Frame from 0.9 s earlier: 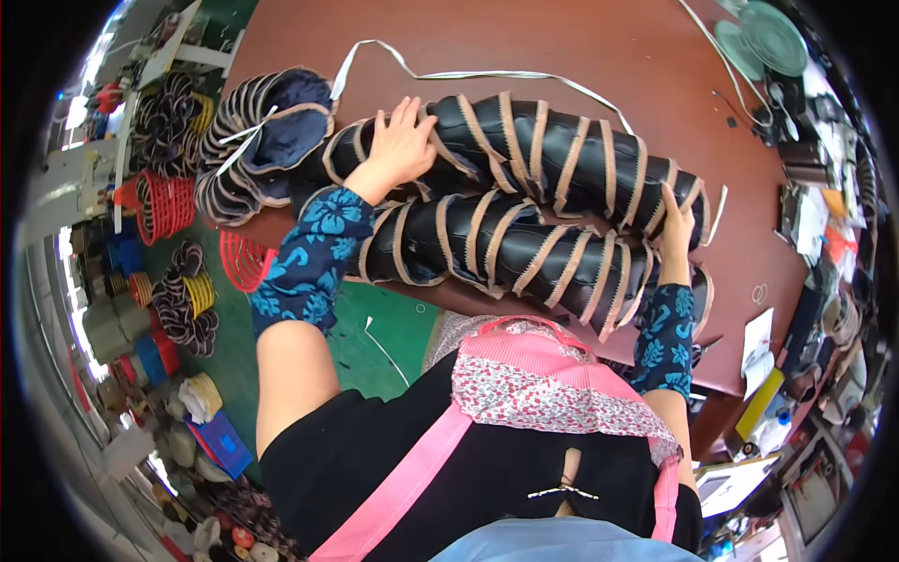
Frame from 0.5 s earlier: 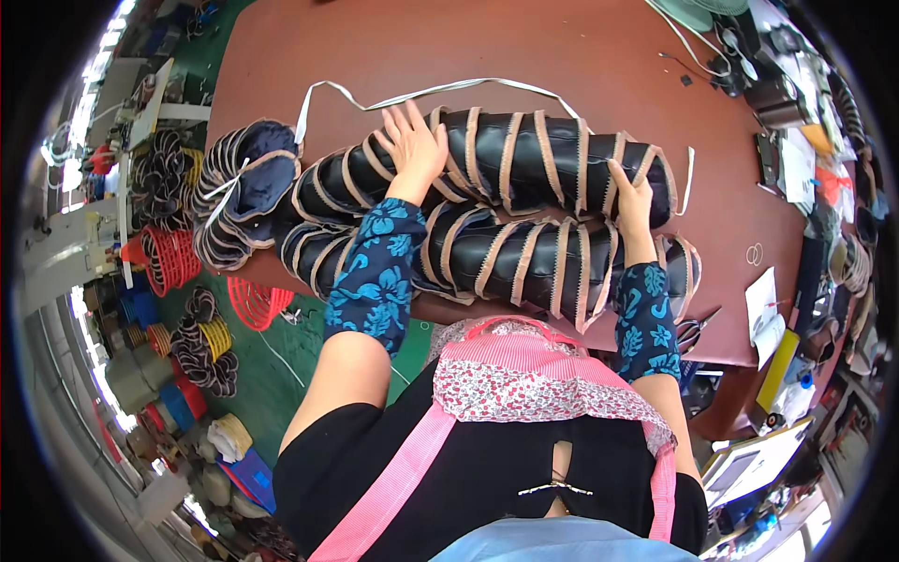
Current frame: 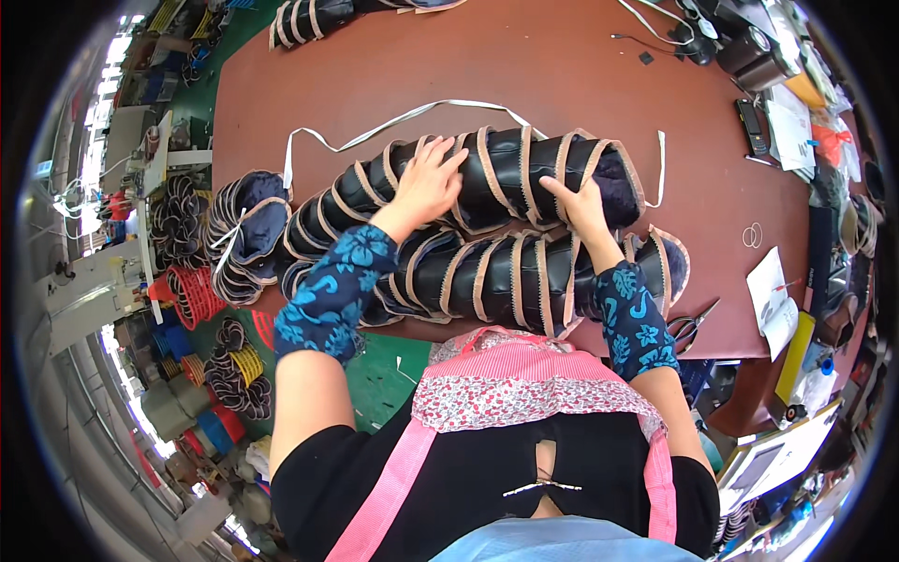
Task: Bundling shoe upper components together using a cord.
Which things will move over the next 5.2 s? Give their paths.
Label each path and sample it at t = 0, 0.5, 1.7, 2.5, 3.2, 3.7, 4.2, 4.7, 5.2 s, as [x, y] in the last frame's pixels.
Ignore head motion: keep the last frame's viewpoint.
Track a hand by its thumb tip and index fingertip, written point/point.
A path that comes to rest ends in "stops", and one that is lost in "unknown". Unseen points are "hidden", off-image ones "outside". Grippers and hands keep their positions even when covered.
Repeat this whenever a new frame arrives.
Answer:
long stack of black shoe uppers: [457, 180] [428, 180] [421, 163] stops
long stack of black shoe uppers: [485, 278] [485, 278] [485, 278] [446, 236] [465, 240] [476, 249] [470, 248] [453, 248] [405, 257]
short stack of black shoe uppers: [597, 183] [677, 143] [725, 165] stops
medium stack of black shoe uppers: [618, 274] [618, 274] [618, 274] [618, 274] [618, 274] [607, 266] [604, 274] [613, 276] [734, 254]
left hand: [456, 176]/[467, 148] [508, 167]/[484, 131] [304, 261]/[287, 244] [383, 250]/[354, 240] [453, 269]/[424, 235] [486, 269]/[490, 243] [517, 262]/[471, 228] [496, 261]/[481, 225] [684, 235]/[679, 191]
right hand: [547, 180]/[555, 166] [655, 155]/[665, 156] [650, 310]/[665, 304] [570, 347]/[584, 340] [577, 347]/[589, 340] [626, 287]/[651, 273] [594, 297]/[599, 272] [592, 300]/[594, 280] [761, 282]/[763, 263]

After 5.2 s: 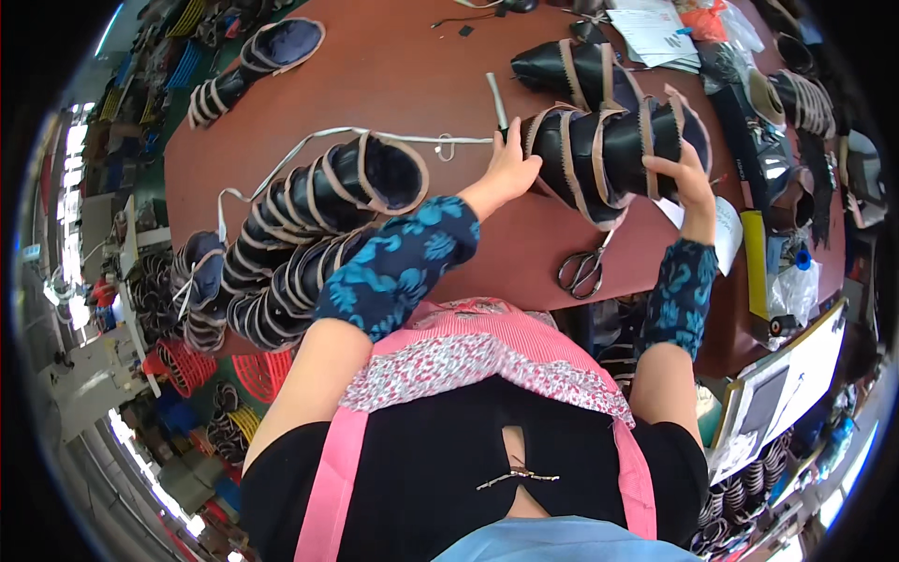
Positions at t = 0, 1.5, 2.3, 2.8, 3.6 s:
medium stack of black shoe uppers: [611, 155] [584, 155] stops
white cord: [358, 131] [358, 131] [389, 108] [530, 145] [469, 106]
left hand: [538, 160]/[518, 121] [420, 308]/[420, 296] [405, 351]/[402, 339] [280, 359]/[280, 360] [291, 305]/[282, 269]
right hand: [649, 163]/[645, 143] [537, 174]/[551, 155] [554, 203]/[550, 199] [465, 272]/[454, 255] [354, 237]/[353, 237]

